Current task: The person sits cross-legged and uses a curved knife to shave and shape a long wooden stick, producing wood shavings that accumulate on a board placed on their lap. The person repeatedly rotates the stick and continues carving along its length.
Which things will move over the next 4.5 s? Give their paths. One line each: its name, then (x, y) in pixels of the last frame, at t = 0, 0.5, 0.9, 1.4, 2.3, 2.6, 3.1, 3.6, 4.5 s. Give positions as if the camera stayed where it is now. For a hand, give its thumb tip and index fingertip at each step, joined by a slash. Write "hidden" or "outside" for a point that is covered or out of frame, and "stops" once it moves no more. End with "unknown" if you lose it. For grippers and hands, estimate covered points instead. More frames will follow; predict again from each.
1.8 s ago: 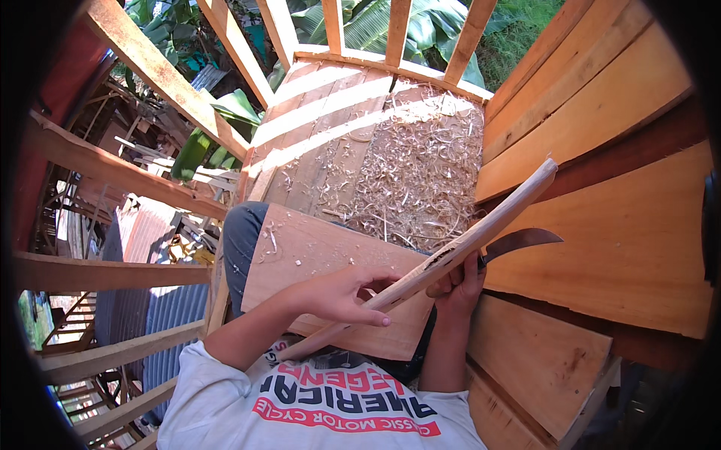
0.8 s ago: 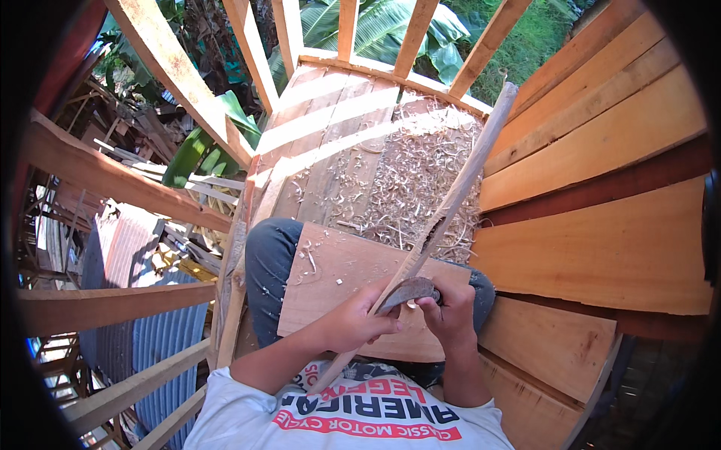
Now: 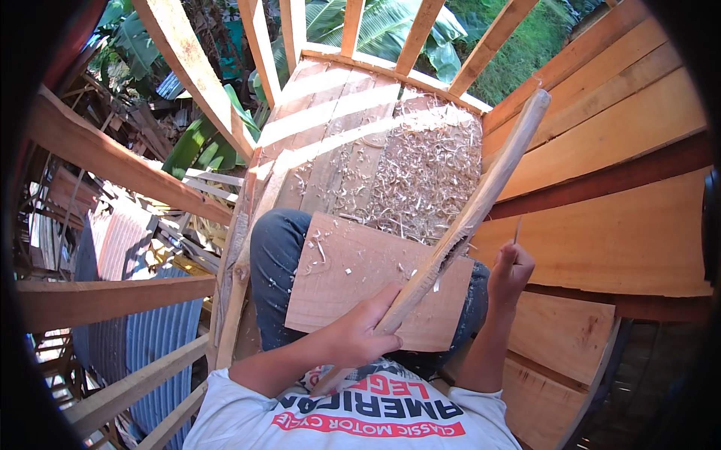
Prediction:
long wooden stick: (451, 244) (426, 236) (446, 243) (437, 234) (410, 242) (417, 246) (413, 247) (415, 246) (412, 256)
curved knife: (516, 238) (416, 285) (444, 272) (440, 253) (422, 252) (478, 230) (386, 292) (391, 296) (425, 255)
left hand: (398, 339)/(413, 303) (392, 332)/(406, 293) (400, 337)/(416, 301) (398, 330)/(411, 289) (364, 349)/(390, 299) (359, 353)/(394, 308) (358, 350)/(391, 307) stops
right hand: (499, 247)/(507, 266) (434, 266)/(446, 285) (468, 245)/(471, 271) (462, 233)/(461, 258) (427, 286)/(431, 270) (438, 275)/(447, 262) (414, 293)/(421, 279) (419, 297)/(423, 286) (420, 286)/(430, 281)

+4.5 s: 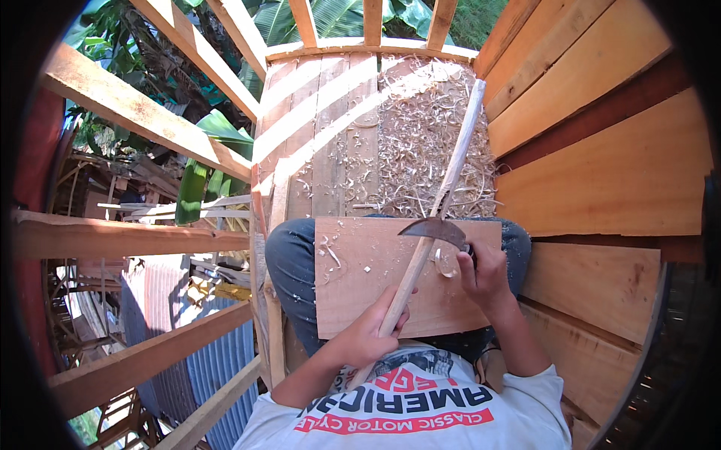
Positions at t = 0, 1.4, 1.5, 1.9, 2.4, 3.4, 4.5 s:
long wooden stick: (429, 236) (422, 229) (420, 228) (444, 207) (454, 210) (454, 221) (408, 231)
curved knife: (444, 231) (426, 269) (483, 195) (462, 232) (478, 228) (536, 217) (421, 268)
left hand: (396, 347)/(417, 291) (394, 340)/(412, 283) (393, 341)/(411, 283) (408, 319)/(395, 262) (382, 329)/(369, 288) (385, 343)/(369, 308) (370, 343)/(345, 309)
right hand: (446, 266)/(456, 257) (453, 256)/(461, 255) (471, 233)/(476, 238) (432, 271)/(440, 262) (442, 268)/(443, 269) (522, 233)/(528, 250) (432, 280)/(460, 284)

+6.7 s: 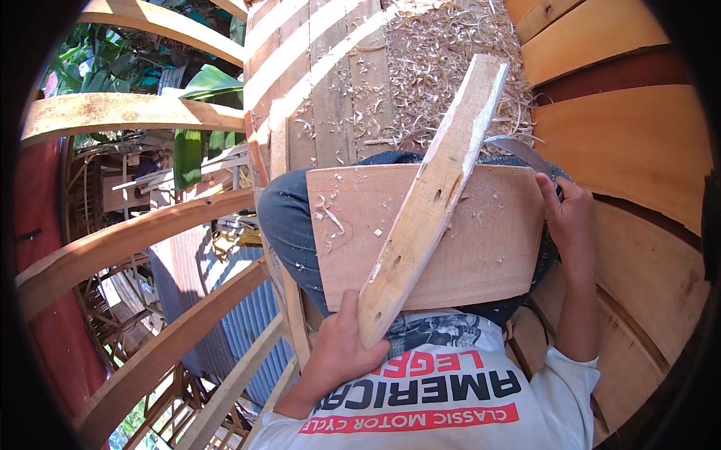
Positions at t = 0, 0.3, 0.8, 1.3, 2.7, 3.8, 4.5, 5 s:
long wooden stick: (435, 193) (453, 186) (475, 176) (470, 179) (502, 190) (467, 142) (513, 196) (503, 147)
curved knife: (527, 155) (468, 204) (479, 215) (463, 235) (548, 154) (522, 210) (581, 139) (492, 205)
left hand: (380, 336)/(363, 303) (398, 321)/(365, 287) (417, 333)/(434, 300) (413, 350)/(431, 314) (423, 346)/(437, 304) (404, 307)/(391, 261) (418, 329)/(406, 278) (424, 295)/(396, 240)
right hand: (534, 178)/(550, 202) (461, 227)/(471, 217) (466, 240)/(461, 240) (464, 254)/(510, 244) (547, 183)/(561, 198) (526, 219)/(531, 228) (570, 171)/(569, 190) (460, 234)/(453, 221)

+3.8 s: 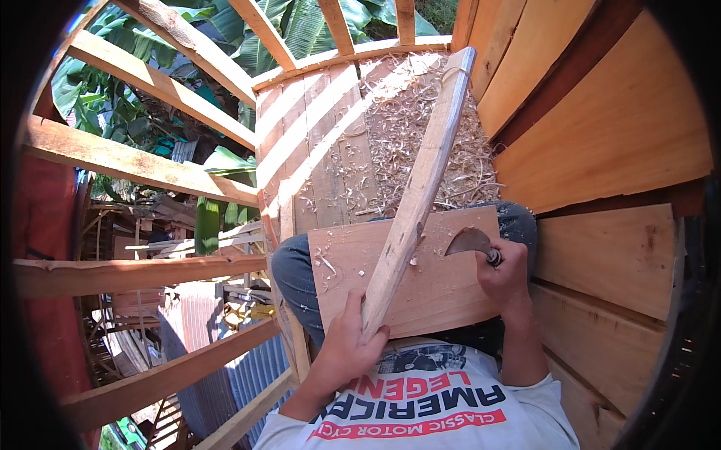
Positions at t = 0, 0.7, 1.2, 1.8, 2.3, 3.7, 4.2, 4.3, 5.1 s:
long wooden stick: (419, 197) (462, 230) (442, 194) (424, 194) (436, 207) (415, 202) (406, 201) (403, 201) (439, 212)
curved knife: (475, 241) (519, 170) (439, 237) (433, 273) (486, 185) (452, 246) (480, 182) (485, 187) (517, 158)
left hand: (386, 330)/(372, 295) (401, 350)/(385, 306) (401, 319)/(373, 275) (385, 314)/(358, 280) (402, 327)/(377, 288) (394, 330)/(365, 296) (385, 328)/(364, 287) (383, 327)/(361, 285) (396, 342)/(376, 304)
right hand: (479, 247)/(487, 254) (515, 200)/(520, 216) (415, 261)/(414, 255) (449, 274)/(463, 277) (508, 209)/(517, 217) (478, 247)/(486, 251) (496, 209)/(499, 213) (494, 215)/(498, 219) (519, 190)/(525, 202)

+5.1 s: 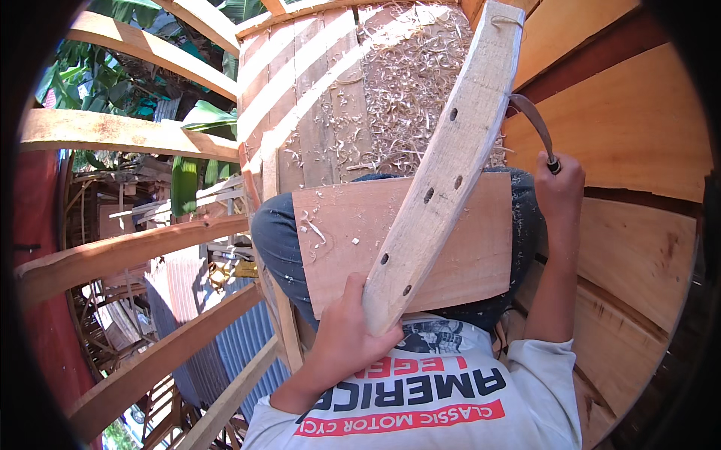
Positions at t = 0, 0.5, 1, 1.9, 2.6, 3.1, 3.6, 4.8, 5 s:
long wooden stick: (449, 175) (440, 167) (423, 165) (391, 182) (412, 229) (414, 235) (417, 239) (427, 236) (421, 232)
curved knife: (539, 126) (479, 166) (472, 184) (410, 198) (405, 281) (434, 251) (457, 226) (441, 269) (432, 266)
left hand: (394, 321)/(371, 277) (400, 313)/(369, 271) (391, 314)/(358, 273) (349, 323)/(335, 280) (353, 361)/(337, 330) (357, 371)/(339, 344) (360, 366)/(337, 343) (364, 360)/(347, 333) (366, 359)/(351, 331)
right hand: (538, 161)/(541, 175) (507, 180)/(509, 181) (503, 193)/(510, 197) (440, 246)/(449, 228) (441, 286)/(448, 274) (458, 275)/(466, 262) (471, 256)/(478, 249) (457, 271)/(493, 273) (440, 274)/(484, 268)

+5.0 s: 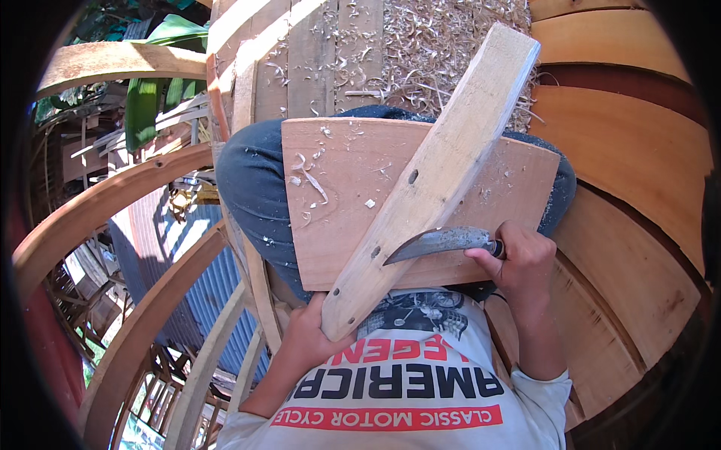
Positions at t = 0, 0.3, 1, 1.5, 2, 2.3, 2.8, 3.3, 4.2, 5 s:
long wooden stick: (431, 188) (427, 185) (435, 185) (433, 185) (415, 172) (396, 176) (387, 170) (382, 169) (382, 167) (403, 172)
curved knife: (449, 240) (556, 128) (495, 161) (441, 240) (478, 163) (539, 80) (427, 203) (461, 116) (447, 122) (468, 129)
left hand: (356, 332)/(337, 298) (357, 330)/(336, 298) (363, 326)/(333, 298) (360, 327)/(331, 295) (361, 324)/(328, 297) (351, 325)/(322, 303) (343, 324)/(325, 297) (355, 324)/(323, 296) stops
right hand: (459, 252)/(507, 253) (546, 166)/(568, 193) (507, 178)/(544, 192) (463, 248)/(503, 250) (487, 180)/(530, 194) (534, 110)/(558, 147) (442, 221)/(491, 221) (471, 138)/(520, 152) (465, 154)/(514, 166) (497, 133)/(533, 155)

